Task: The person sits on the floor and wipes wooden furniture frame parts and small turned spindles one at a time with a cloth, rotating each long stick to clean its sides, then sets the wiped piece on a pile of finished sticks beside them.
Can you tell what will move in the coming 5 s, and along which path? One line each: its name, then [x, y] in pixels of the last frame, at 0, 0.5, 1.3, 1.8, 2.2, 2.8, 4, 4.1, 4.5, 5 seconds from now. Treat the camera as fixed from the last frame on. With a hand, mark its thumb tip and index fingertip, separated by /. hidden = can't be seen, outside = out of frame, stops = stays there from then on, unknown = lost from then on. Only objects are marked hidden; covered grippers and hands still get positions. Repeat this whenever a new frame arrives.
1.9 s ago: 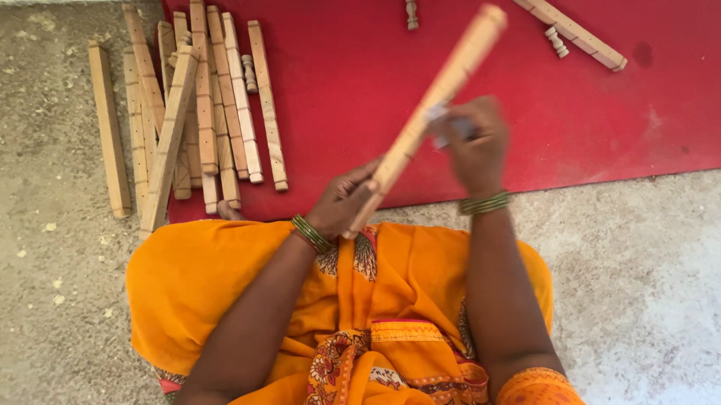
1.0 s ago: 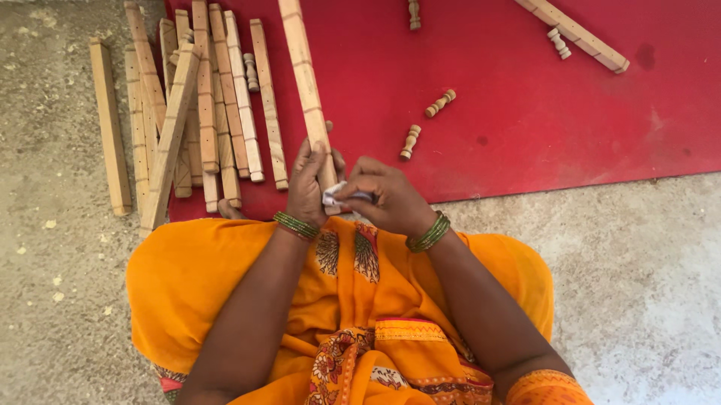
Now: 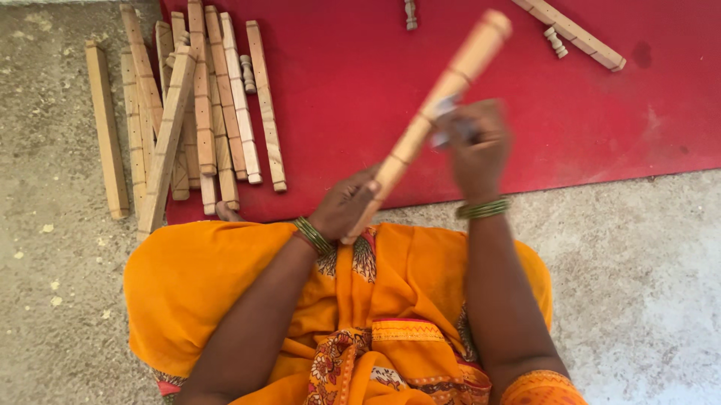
long grooved wooden stick: [426, 126] [329, 103] [428, 140] [331, 106] [406, 130] [370, 123] [435, 145] [407, 134] [288, 109] [300, 139]
small white striped cloth: [451, 123] [339, 195] [461, 115] [330, 209] [424, 131] [372, 166] [493, 111] [425, 132] [341, 207] [332, 227]
left hand: [376, 182]/[390, 161] [325, 149]/[342, 140] [375, 187]/[387, 183] [329, 147]/[339, 126] [371, 176]/[384, 154] [344, 158]/[360, 139] [395, 207]/[398, 178] [382, 187]/[388, 170] [283, 134]/[309, 115] [278, 146]/[298, 114]
right hand: [443, 117]/[449, 121] [346, 203]/[340, 198] [464, 111]/[469, 116] [338, 214]/[332, 211] [424, 133]/[428, 126] [373, 167]/[374, 160] [492, 101]/[499, 100] [423, 129]/[429, 127] [345, 214]/[340, 205] [332, 237]/[331, 228]

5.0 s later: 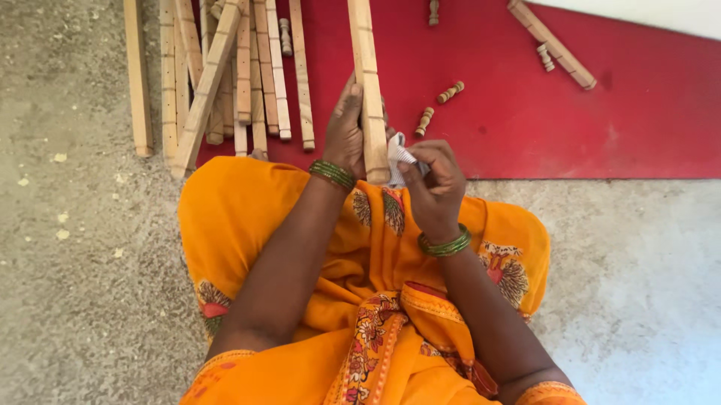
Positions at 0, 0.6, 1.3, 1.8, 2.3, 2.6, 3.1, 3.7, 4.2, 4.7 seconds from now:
long grooved wooden stick: [368, 84] [420, 89] [452, 92] [405, 53] [463, 71] [439, 58] [430, 94] [473, 148] [443, 117] [426, 91]
small white striped cloth: [401, 158] [408, 180] [510, 26] [384, 154] outside [419, 114] [396, 140] [527, 118] [417, 139] [446, 148]
left hand: [355, 85]/[366, 64] [398, 132]/[403, 103] [394, 174]/[406, 152] [370, 114]/[384, 96] [396, 144]/[412, 127] [388, 136]/[402, 118] [397, 165]/[389, 140] [401, 201]/[415, 168] [389, 178]/[395, 147] [385, 166]/[381, 151]
right hand: [399, 167]/[401, 157] [405, 185]/[406, 178] [522, 14]/[520, 33] [386, 164]/[382, 158] outside [421, 123]/[417, 118] [402, 150]/[402, 145] [525, 119]/[528, 115] [418, 153]/[413, 148] [453, 142]/[454, 138]

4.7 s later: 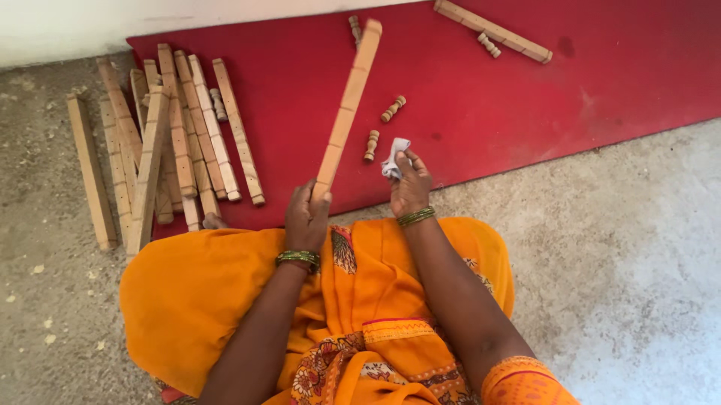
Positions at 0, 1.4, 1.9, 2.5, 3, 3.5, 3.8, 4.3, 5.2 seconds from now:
long grooved wooden stick: [347, 113] [278, 143] [275, 145] [291, 150] [286, 149] [285, 148] [282, 143] [267, 138] [285, 143]
small white striped cloth: [395, 159] [332, 159] [335, 160] [365, 168] [342, 155] [366, 179] [364, 167] [296, 132] [343, 154]
left hand: [326, 194]/[322, 181] [277, 143]/[255, 123] [281, 148]/[259, 126] [287, 162]/[280, 137] [290, 163]/[279, 144] [292, 158]/[277, 138] [292, 154]/[275, 129] [286, 153]/[269, 119] [295, 155]/[282, 135]
right hand: [399, 152]/[401, 147] [328, 172]/[330, 156] [332, 174]/[328, 148] [359, 167]/[360, 163] [343, 160]/[341, 154] [364, 175]/[363, 167] [361, 167]/[362, 161] [305, 149]/[294, 134] [340, 155]/[339, 148]

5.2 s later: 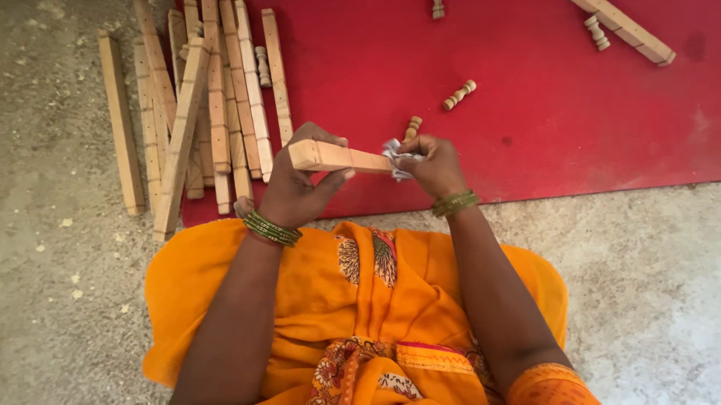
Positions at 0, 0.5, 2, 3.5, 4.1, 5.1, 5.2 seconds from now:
long grooved wooden stick: [344, 159] [344, 173] [346, 165] [338, 161] [324, 170] [295, 150] [298, 147]
small white striped cloth: [399, 159] [387, 162] [402, 164] [410, 167] [349, 157] [343, 163] [360, 165]
left hand: [353, 173]/[342, 149] [360, 189]/[346, 168] [357, 176]/[341, 156] [345, 173]/[340, 143] [345, 187]/[331, 164] [307, 156]/[302, 132] [298, 144]/[294, 120]
right hand: [396, 159]/[396, 150] [390, 166]/[387, 161] [401, 159]/[400, 155] [409, 167]/[410, 166] [347, 163]/[347, 153] [332, 169]/[345, 161] [347, 165]/[358, 161]

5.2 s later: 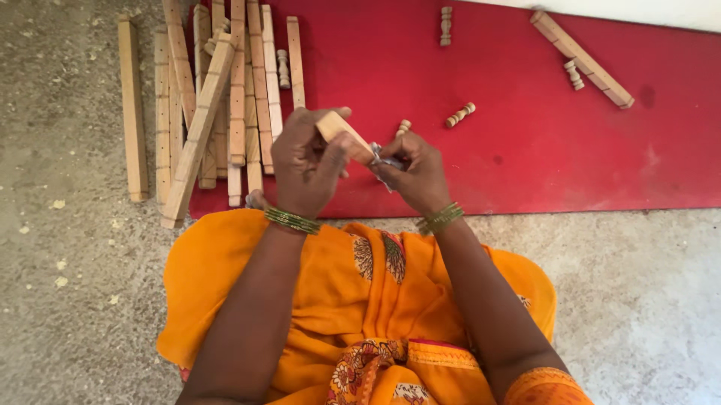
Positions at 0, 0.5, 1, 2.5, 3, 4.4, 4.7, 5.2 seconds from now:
long grooved wooden stick: [348, 137] [349, 145] [339, 141] [340, 146] [354, 140] [351, 176] [358, 181] [362, 169]
small white striped cloth: [385, 164] [401, 178] [372, 158] [369, 159] [394, 170] [399, 205] [405, 204] [403, 174]
left hand: [350, 134]/[347, 112] [330, 128]/[318, 98] [340, 145]/[333, 130] [350, 134]/[338, 137] [337, 124]/[337, 122] [325, 124]/[297, 150] [340, 144]/[315, 145] [355, 175]/[341, 142]
right hand: [372, 163]/[384, 160] [397, 174]/[402, 171] [369, 174]/[381, 163] [358, 163]/[375, 158] [390, 167]/[398, 163] [395, 208]/[405, 200] [405, 207]/[409, 203] [404, 173]/[406, 154]

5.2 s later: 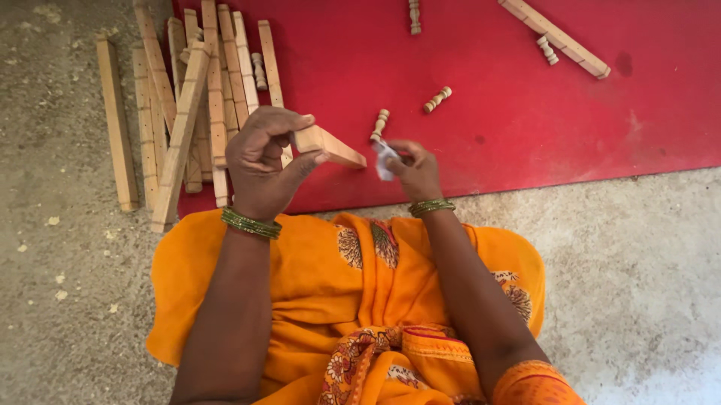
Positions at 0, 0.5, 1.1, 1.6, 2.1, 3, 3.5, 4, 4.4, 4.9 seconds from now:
long grooved wooden stick: [331, 146] [317, 130] [316, 130] [311, 126] [314, 129] [322, 136] [327, 144] [327, 142] [336, 149] [357, 138]
small white striped cloth: [385, 159] [343, 143] [369, 169] [338, 132] [359, 161] [347, 149] [377, 185] [347, 145] [379, 186] [376, 180]
left hand: [325, 153]/[307, 121] [308, 136]/[307, 109] [297, 122]/[277, 96] [313, 141]/[297, 113] [293, 123]/[281, 94] [310, 142]/[308, 121] [307, 133]/[296, 102] [315, 144]/[313, 113] [312, 137]/[308, 102] [365, 163]/[360, 143]
right hand: [385, 157]/[386, 139] [342, 145]/[336, 124] [370, 169]/[368, 162] [346, 141]/[337, 110] [357, 161]/[353, 152] [344, 151]/[337, 132] [375, 183]/[372, 176] [349, 142]/[338, 128] [376, 188]/[370, 177] [372, 185]/[373, 166]

